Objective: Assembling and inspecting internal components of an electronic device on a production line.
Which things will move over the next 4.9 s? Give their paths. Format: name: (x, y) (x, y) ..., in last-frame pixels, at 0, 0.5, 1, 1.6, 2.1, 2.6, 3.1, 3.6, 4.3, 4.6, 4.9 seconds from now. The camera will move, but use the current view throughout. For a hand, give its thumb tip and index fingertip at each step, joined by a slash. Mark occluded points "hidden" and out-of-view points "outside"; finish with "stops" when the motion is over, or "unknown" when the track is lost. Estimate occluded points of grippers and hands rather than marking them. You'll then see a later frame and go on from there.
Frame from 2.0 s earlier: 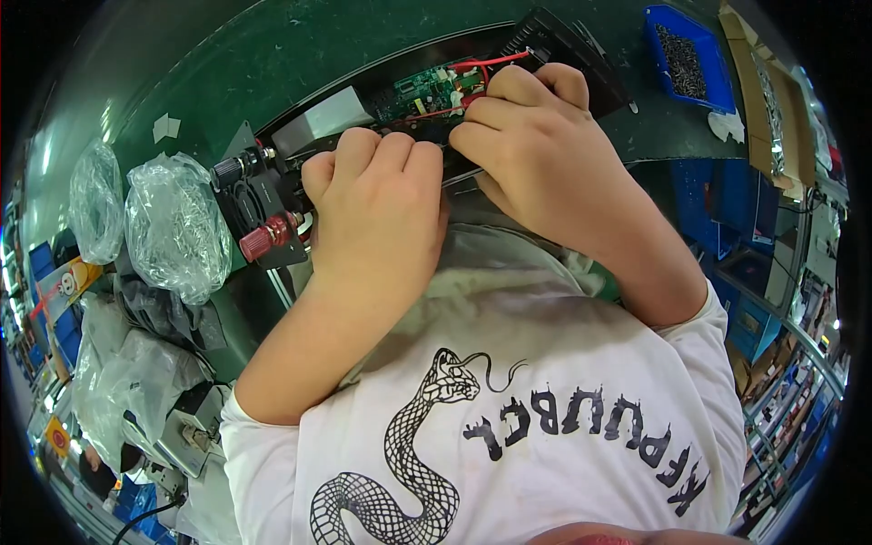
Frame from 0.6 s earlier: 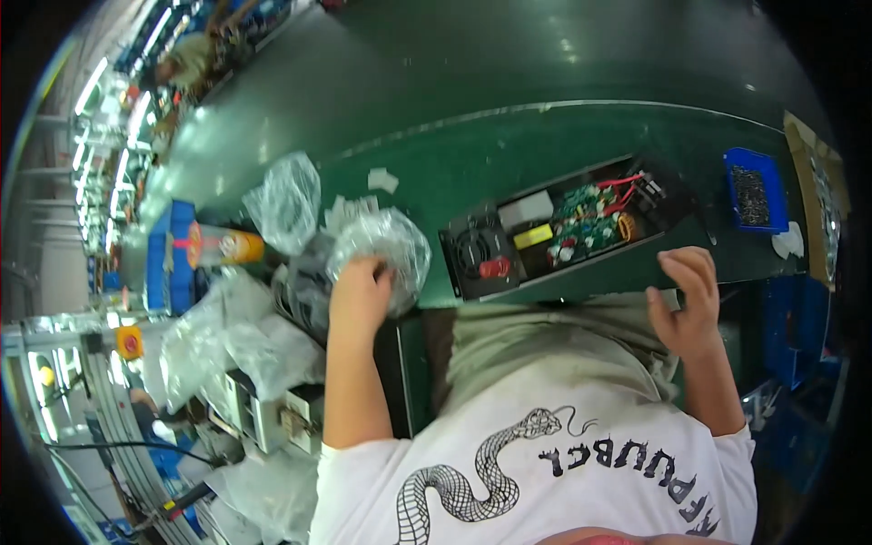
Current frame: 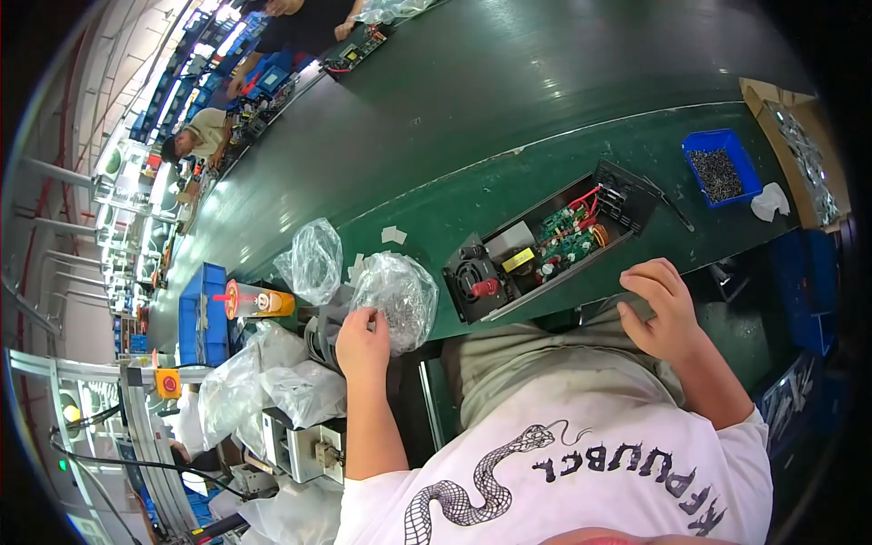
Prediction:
open black electronic device: (548, 245) (548, 245) (548, 245) (549, 252) (545, 253) (551, 239) (528, 183) (520, 114) (469, 29) stops
left hand: (378, 315)/(371, 312) (526, 347)/(530, 346) (527, 354)/(529, 339) (526, 353)/(513, 359) (532, 364)/(520, 364) (518, 352)/(506, 356) (492, 321)/(482, 321) (497, 235)/(487, 230) (467, 256)/(457, 241) (474, 252)/(464, 231) (492, 273)/(485, 245)
right hand: (628, 305)/(626, 281) (542, 352)/(536, 345) (561, 331)/(558, 325) (551, 314)/(539, 303) (553, 312)/(548, 303) (527, 304)/(532, 297) (516, 242)/(519, 237) (518, 167)/(506, 156) (454, 97)/(444, 81) (513, 219)/(491, 177) (573, 285)/(561, 248)

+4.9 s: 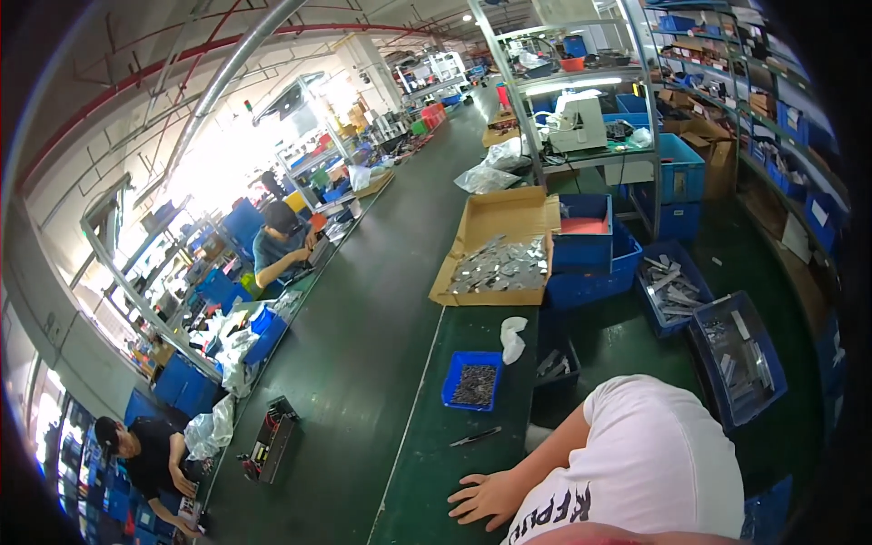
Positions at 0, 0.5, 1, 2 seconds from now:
crumpled white tissue: (512, 338) (512, 338) (511, 336) (531, 518)
right hand: (491, 527)/(462, 522) (504, 524)/(509, 509) (510, 344)/(510, 319) (551, 497)/(489, 497)

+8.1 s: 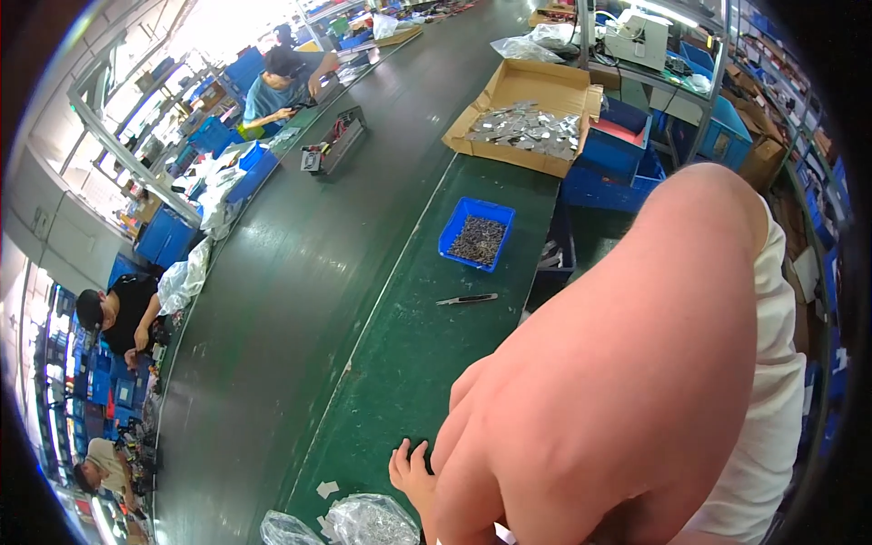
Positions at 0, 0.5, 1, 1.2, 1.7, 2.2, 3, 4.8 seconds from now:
crumpled white tissue: hidden hidden (599, 541) (599, 518) (473, 344) (474, 361) (453, 386) hidden
left hand: (443, 458)/(424, 445) (433, 460)/(418, 449) (435, 455)/(418, 442) (440, 459)/(421, 448) (442, 456)/(424, 443) (445, 458)/(426, 445) (443, 442)/(432, 423) (397, 467)/(390, 461)

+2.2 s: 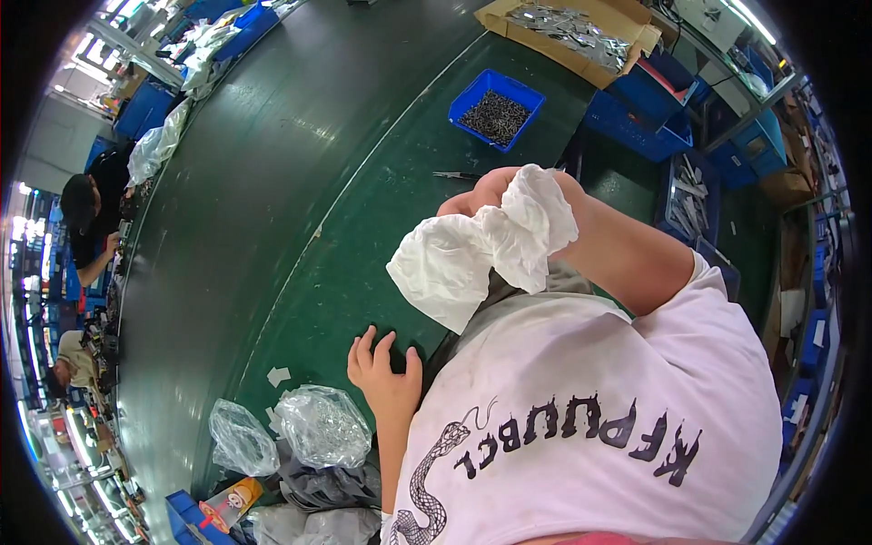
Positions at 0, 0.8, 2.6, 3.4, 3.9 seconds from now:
crumpled white tissue: (482, 243) (443, 270) hidden hidden hidden
left hand: (409, 353)/(391, 336) (414, 337)/(404, 312) (356, 357)/(348, 348) stops
right hand: (531, 189)/(490, 223) (453, 240)/(423, 227) outside (591, 518)/(575, 521) (590, 516)/(579, 515)

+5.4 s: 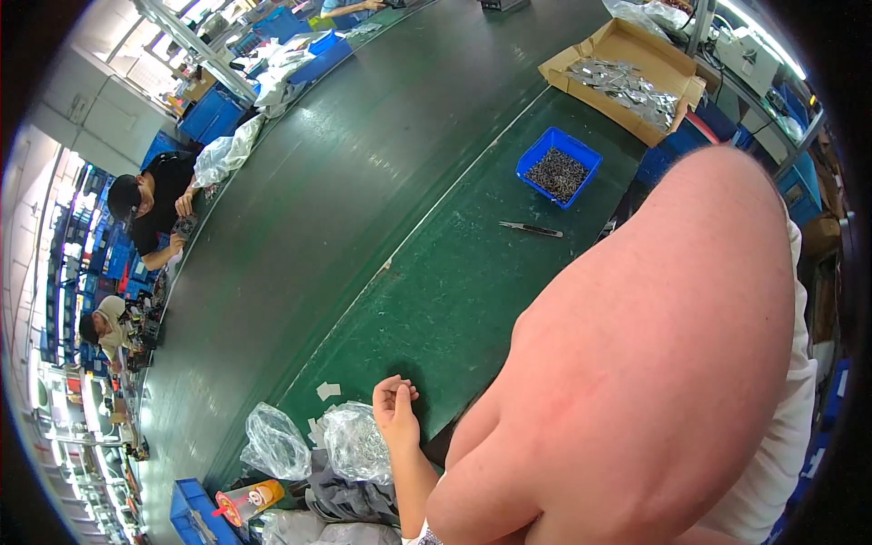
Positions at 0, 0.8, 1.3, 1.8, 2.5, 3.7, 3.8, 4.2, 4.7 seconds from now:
right hand: (612, 497)/(604, 496) (615, 503)/(611, 499) (623, 495)/(619, 491) (631, 491)/(627, 487) (612, 502)/(613, 494) (616, 504)/(614, 494) (615, 504)/(613, 494) (621, 500)/(619, 491) (615, 508)/(616, 496)

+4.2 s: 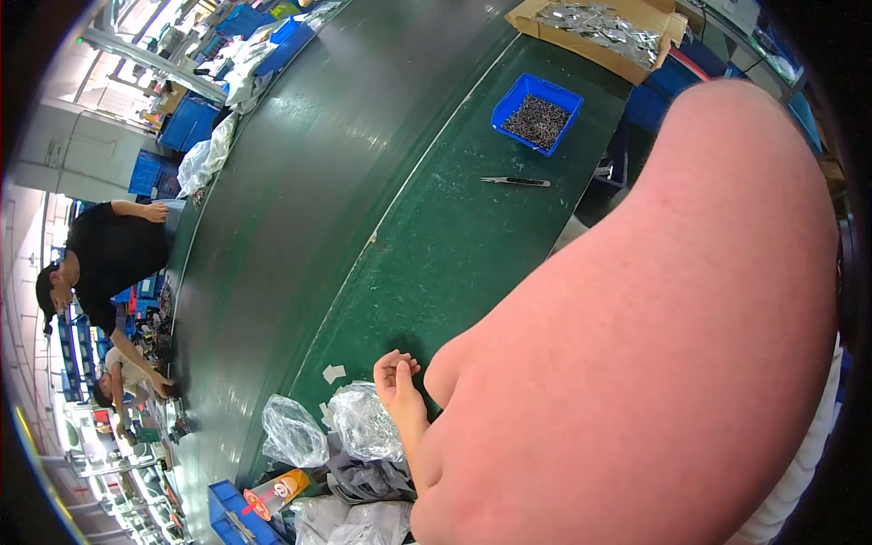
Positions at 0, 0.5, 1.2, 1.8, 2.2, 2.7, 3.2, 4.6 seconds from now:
right hand: (607, 497)/(604, 486) (598, 507)/(600, 493) (597, 508)/(599, 494) (601, 506)/(603, 493) (599, 517)/(602, 503) (608, 518)/(615, 501) (611, 516)/(619, 502) outside

